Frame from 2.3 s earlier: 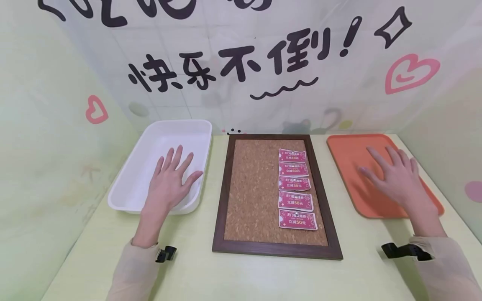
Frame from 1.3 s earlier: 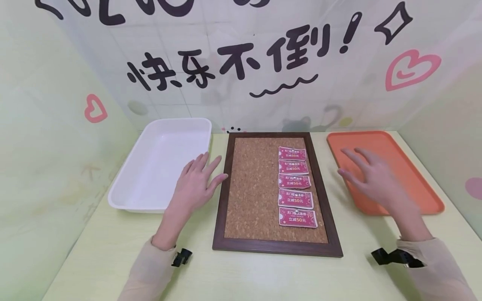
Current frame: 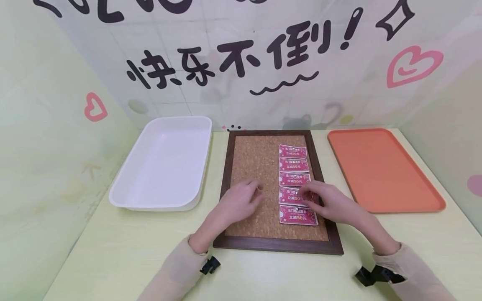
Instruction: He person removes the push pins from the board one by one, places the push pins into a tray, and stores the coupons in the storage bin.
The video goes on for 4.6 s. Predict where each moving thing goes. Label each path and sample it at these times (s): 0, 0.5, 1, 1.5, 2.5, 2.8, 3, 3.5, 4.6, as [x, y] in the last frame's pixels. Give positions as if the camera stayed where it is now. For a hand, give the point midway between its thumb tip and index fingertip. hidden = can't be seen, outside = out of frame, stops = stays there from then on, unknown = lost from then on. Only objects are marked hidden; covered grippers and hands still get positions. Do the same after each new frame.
pink coupon: [298, 216] [298, 216] [298, 216] [297, 216] [296, 216] [296, 216] [296, 216] [296, 217] [277, 198]
small metal push pin: [297, 209] [297, 209] [297, 209] [296, 209] [296, 209] [296, 209] [296, 208] [295, 207] [325, 178]
left hand: [265, 193] [277, 204] [283, 208] [283, 209] [282, 210] [282, 210] [282, 209] [282, 209] [264, 193]
right hand: [303, 201] [299, 210] [298, 211] [296, 210] [297, 211] [298, 212] [298, 212] [299, 211] [329, 183]

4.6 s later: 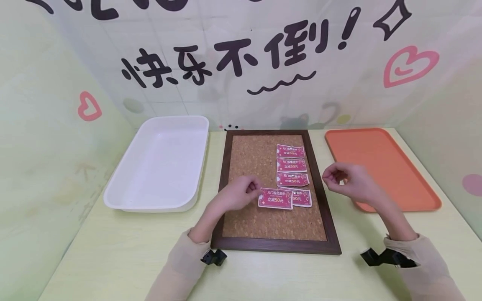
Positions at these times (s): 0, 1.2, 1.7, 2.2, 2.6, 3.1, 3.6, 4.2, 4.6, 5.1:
pink coupon: [275, 198] [216, 161] [185, 159] [173, 168] [174, 172] stops
small metal push pin: [323, 178] [365, 165] [377, 168] [380, 172] stops
left hand: [262, 193] [199, 164] [170, 164] [159, 173] [159, 177] [159, 176] [158, 170] [168, 163] [184, 160] [218, 166]
right hand: [327, 183] [369, 166] [381, 169] [384, 172] [386, 172] [388, 173] [391, 167] [376, 158] [363, 157] [346, 160]

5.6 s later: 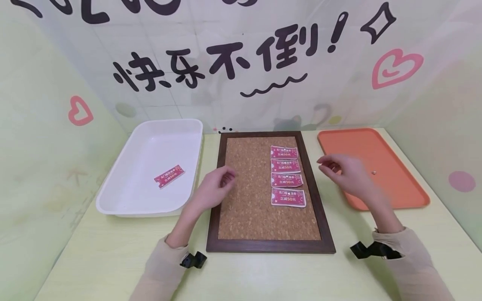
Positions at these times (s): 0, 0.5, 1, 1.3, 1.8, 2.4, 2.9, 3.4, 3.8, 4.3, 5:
pink coupon: [288, 197] [288, 197] [288, 197] [288, 197] [288, 198] [288, 198] [288, 197] [288, 197] [287, 197] [280, 192] [251, 174]
small metal push pin: [288, 193] [288, 193] [288, 193] [288, 193] [288, 192] [288, 193] [288, 192] [290, 192] [293, 187] [302, 176] [324, 164]
left hand: [237, 179] [252, 185] [267, 191] [273, 194] [275, 195] [275, 196] [274, 197] [273, 196] [273, 196] [267, 190] [237, 176]
right hand: [321, 167] [299, 184] [291, 194] [290, 194] [290, 194] [290, 194] [291, 194] [291, 194] [296, 190] [307, 181] [328, 168]

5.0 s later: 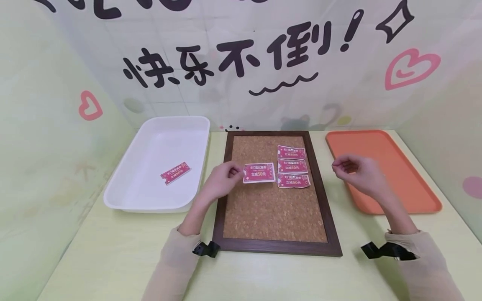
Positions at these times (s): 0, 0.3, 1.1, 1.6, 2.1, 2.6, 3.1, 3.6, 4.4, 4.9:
pink coupon: [258, 173] [240, 163] [190, 157] [176, 162] [174, 168] stops
small metal push pin: [333, 166] [346, 164] [384, 167] [389, 175] stops
left hand: [244, 175] [225, 168] [175, 165] [162, 169] [160, 173] [160, 174] [157, 176] [157, 167] [206, 159] [238, 163]
right hand: [337, 169] [349, 168] [389, 168] [394, 176] [395, 175] [395, 176] [398, 175] [395, 167] [355, 158] [326, 164]

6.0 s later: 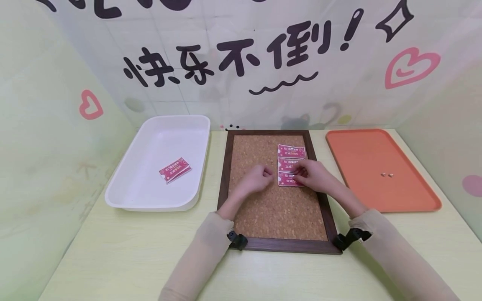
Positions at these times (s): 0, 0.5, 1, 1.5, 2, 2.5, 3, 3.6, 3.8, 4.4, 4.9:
pink coupon: [292, 180] [292, 180] [292, 180] [292, 181] [292, 180] [292, 180] [292, 180] [292, 180] [289, 180] [270, 170] [240, 164]
small metal push pin: [294, 175] [293, 175] [293, 174] [292, 175] [292, 174] [291, 174] [292, 174] [295, 171] [301, 170] [318, 160] [345, 157]
left hand: [275, 176] [279, 178] [279, 179] [277, 179] [277, 179] [278, 179] [277, 179] [275, 179] [275, 180] [255, 171] [225, 168]
right hand: [295, 176] [294, 175] [294, 175] [295, 176] [295, 176] [295, 176] [295, 176] [299, 174] [302, 171] [322, 162] [348, 159]

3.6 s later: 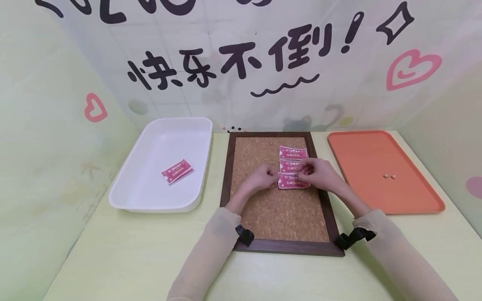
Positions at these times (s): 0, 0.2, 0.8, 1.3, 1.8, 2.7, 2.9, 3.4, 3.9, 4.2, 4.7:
pink coupon: [294, 181] [291, 181] [272, 171] [242, 166] [208, 163] [182, 174] [182, 176] [181, 178] stops
small metal push pin: [297, 172] [302, 171] [319, 161] [346, 158] [372, 158] [401, 175] [400, 178] [397, 181] stops
left hand: [277, 180] [277, 181] [257, 173] [227, 169] [192, 168] [167, 178] [167, 178] [167, 178] [164, 178] [163, 175] [173, 168]
right hand: [301, 175] [304, 172] [323, 164] [350, 160] [376, 160] [406, 177] [406, 180] [402, 182] [404, 182] [411, 179] [404, 168]

